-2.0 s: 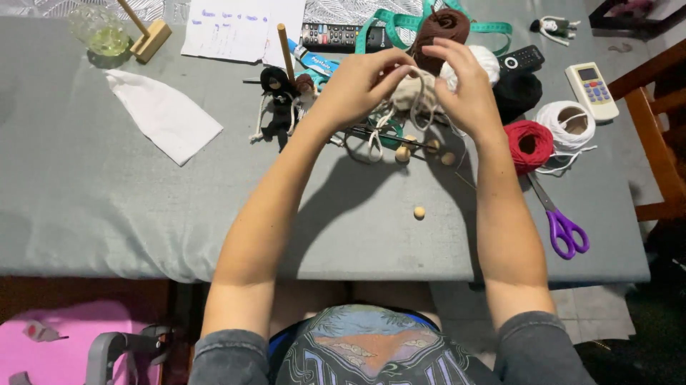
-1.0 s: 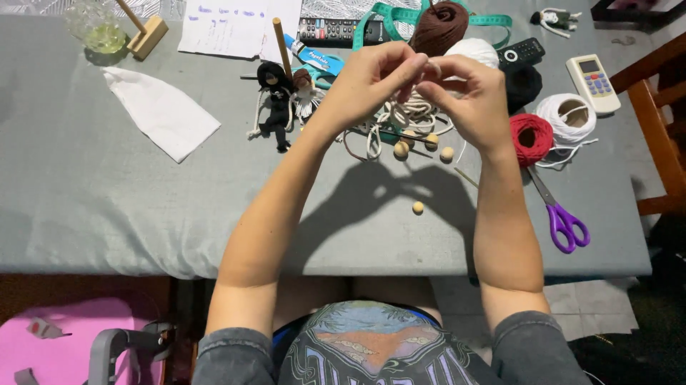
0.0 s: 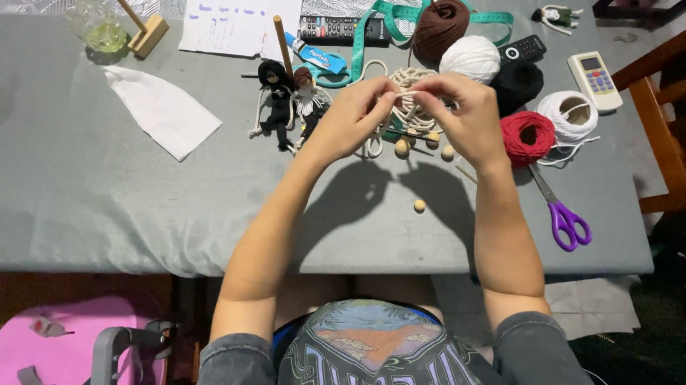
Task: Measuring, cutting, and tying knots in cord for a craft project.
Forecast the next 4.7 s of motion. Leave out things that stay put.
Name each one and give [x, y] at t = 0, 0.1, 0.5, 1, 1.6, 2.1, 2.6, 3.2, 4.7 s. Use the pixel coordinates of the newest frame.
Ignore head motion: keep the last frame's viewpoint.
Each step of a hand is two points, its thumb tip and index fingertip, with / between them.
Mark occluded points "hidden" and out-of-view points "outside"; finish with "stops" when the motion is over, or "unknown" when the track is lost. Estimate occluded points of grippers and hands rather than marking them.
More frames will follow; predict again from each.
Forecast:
left hand: [394, 98]/[398, 103] [393, 99]/[394, 111] [409, 103]/[409, 124] [376, 88]/[384, 102] [402, 69]/[387, 89] [321, 105]/[332, 132] [354, 131]/[359, 131] [287, 167]/[290, 169] [330, 135]/[330, 135]
right hand: [409, 94]/[410, 89] [433, 76]/[437, 76] [440, 70]/[444, 74] [545, 35]/[543, 42] [476, 54]/[467, 55] [524, 48]/[514, 49] [384, 126]/[378, 123] [512, 62]/[506, 64] [383, 189]/[381, 180]

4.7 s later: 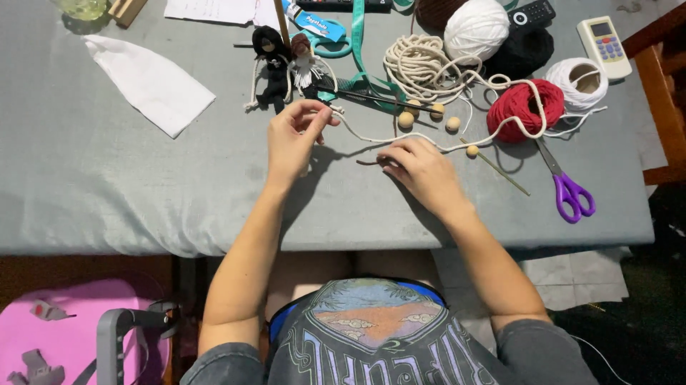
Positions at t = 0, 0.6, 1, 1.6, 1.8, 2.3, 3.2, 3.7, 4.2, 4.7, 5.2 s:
left hand: [331, 109]/[331, 109] [350, 132]/[353, 121] [351, 150]/[354, 150] [319, 157]/[319, 156] [319, 153]/[316, 154] [303, 115]/[291, 108] [328, 106]/[322, 106] [300, 62]/[295, 68] [296, 55]/[299, 70] stops
right hand: [385, 166]/[384, 157] [390, 141]/[386, 118] [375, 128]/[373, 127] [351, 142]/[344, 117] [332, 147]/[328, 143] [348, 96]/[346, 92] [346, 85]/[349, 83] [320, 81]/[330, 92] [316, 79]/[326, 88] [338, 125]/[343, 113] [345, 117]/[347, 119]

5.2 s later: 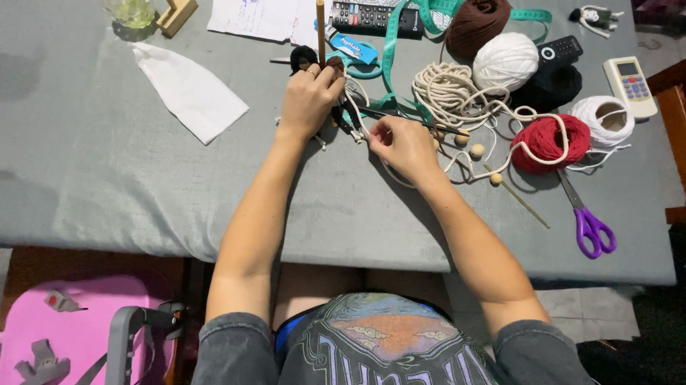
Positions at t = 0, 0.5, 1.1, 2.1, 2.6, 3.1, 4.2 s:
green measuring tape: [388, 53] [392, 51] [394, 60] [449, 101] [431, 87] [439, 106] [431, 128]
left hand: [333, 73]/[333, 86] [387, 65]/[375, 77] [393, 106]/[386, 97] [407, 102]/[408, 103] [396, 120]/[392, 105] [392, 134]/[381, 120] [357, 177]/[361, 162]
right hand: [373, 137]/[375, 139] [477, 127]/[480, 123] [469, 126]/[469, 123] [491, 112]/[495, 108] [418, 133]/[420, 126] [416, 151]/[417, 145] [412, 188]/[414, 180]

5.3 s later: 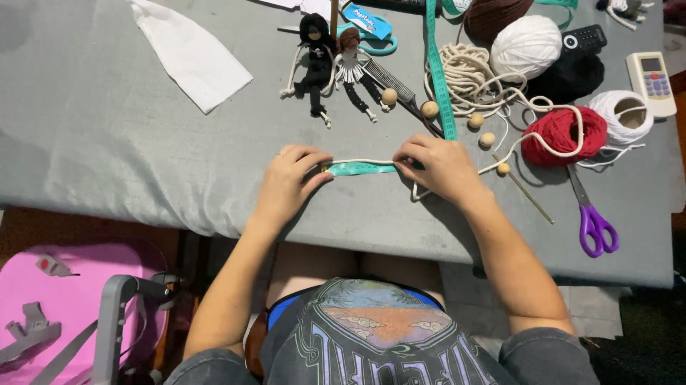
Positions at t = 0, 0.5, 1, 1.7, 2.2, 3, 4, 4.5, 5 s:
left hand: [330, 174]/[330, 159] [323, 167]/[324, 166] [323, 167]/[324, 167] [323, 166]/[324, 166] [322, 167]/[323, 165] [367, 170]/[369, 154] [317, 170]/[314, 167] stops
right hand: [399, 165]/[399, 160] [403, 164]/[403, 159] [408, 162]/[406, 156] [418, 162]/[420, 156] [417, 161]/[422, 158] [401, 163]/[402, 158] [324, 166]/[327, 164] [348, 163]/[347, 156] [406, 170]/[408, 162]

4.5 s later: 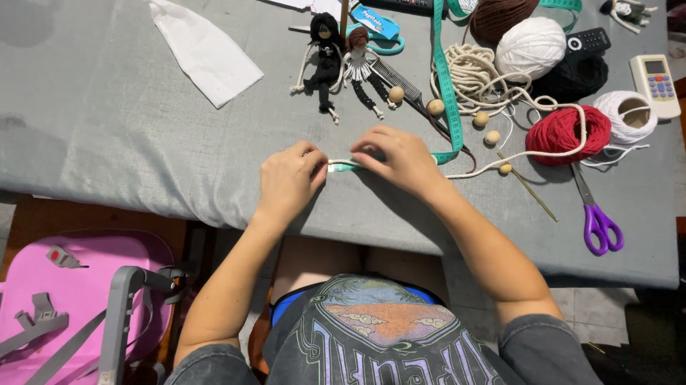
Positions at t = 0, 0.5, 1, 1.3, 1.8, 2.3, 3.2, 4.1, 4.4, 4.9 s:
purple-handled scissors: [594, 214] [594, 214] [594, 214] [594, 214] [594, 214] [594, 214] [596, 214] [458, 219] [447, 191] [454, 190]
left hand: [324, 166]/[323, 167] [322, 166]/[321, 167] [324, 166]/[323, 167] [323, 166]/[322, 166] [322, 159]/[320, 161] [399, 167]/[404, 154] [420, 147]/[417, 150] [426, 144]/[425, 144] [431, 148]/[428, 149] [430, 154]/[428, 156]
right hand: [355, 158]/[355, 151] [412, 166]/[414, 158] [426, 158]/[428, 152] [421, 157]/[425, 152] [425, 148]/[431, 148] [410, 160]/[413, 158] [600, 237]/[608, 225] [453, 232]/[425, 240] [426, 203]/[417, 210] [419, 203]/[425, 217]

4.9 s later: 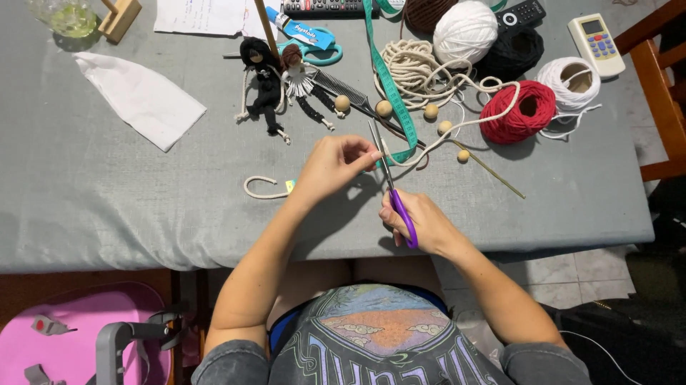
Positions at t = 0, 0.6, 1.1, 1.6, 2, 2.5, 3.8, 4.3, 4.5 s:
beige cord bundle: [412, 71] [408, 74] [408, 74] [408, 74] [408, 74] [407, 74] [425, 74] [414, 70] [412, 69]
purple-handled scissors: [394, 197] [432, 205] [476, 195] [454, 201] [454, 201] [454, 201] hidden hidden hidden
short beige cord piece: hidden [266, 196] [298, 206] [299, 214] [363, 200] [353, 204] stops
left hand: [378, 158]/[377, 160] [370, 156]/[371, 158] [371, 195]/[377, 185] [377, 204]/[378, 193] [289, 209]/[291, 206] [277, 206]/[267, 186] [271, 104]/[268, 110] [281, 104]/[273, 113] [289, 109]/[277, 117]
right hand: [377, 209]/[388, 220] [405, 213]/[424, 208] [485, 216]/[483, 193] [390, 203]/[386, 200] [440, 197]/[438, 197] [399, 169]/[395, 159] [318, 56]/[326, 52] [313, 51]/[323, 51] [315, 67]/[320, 63]

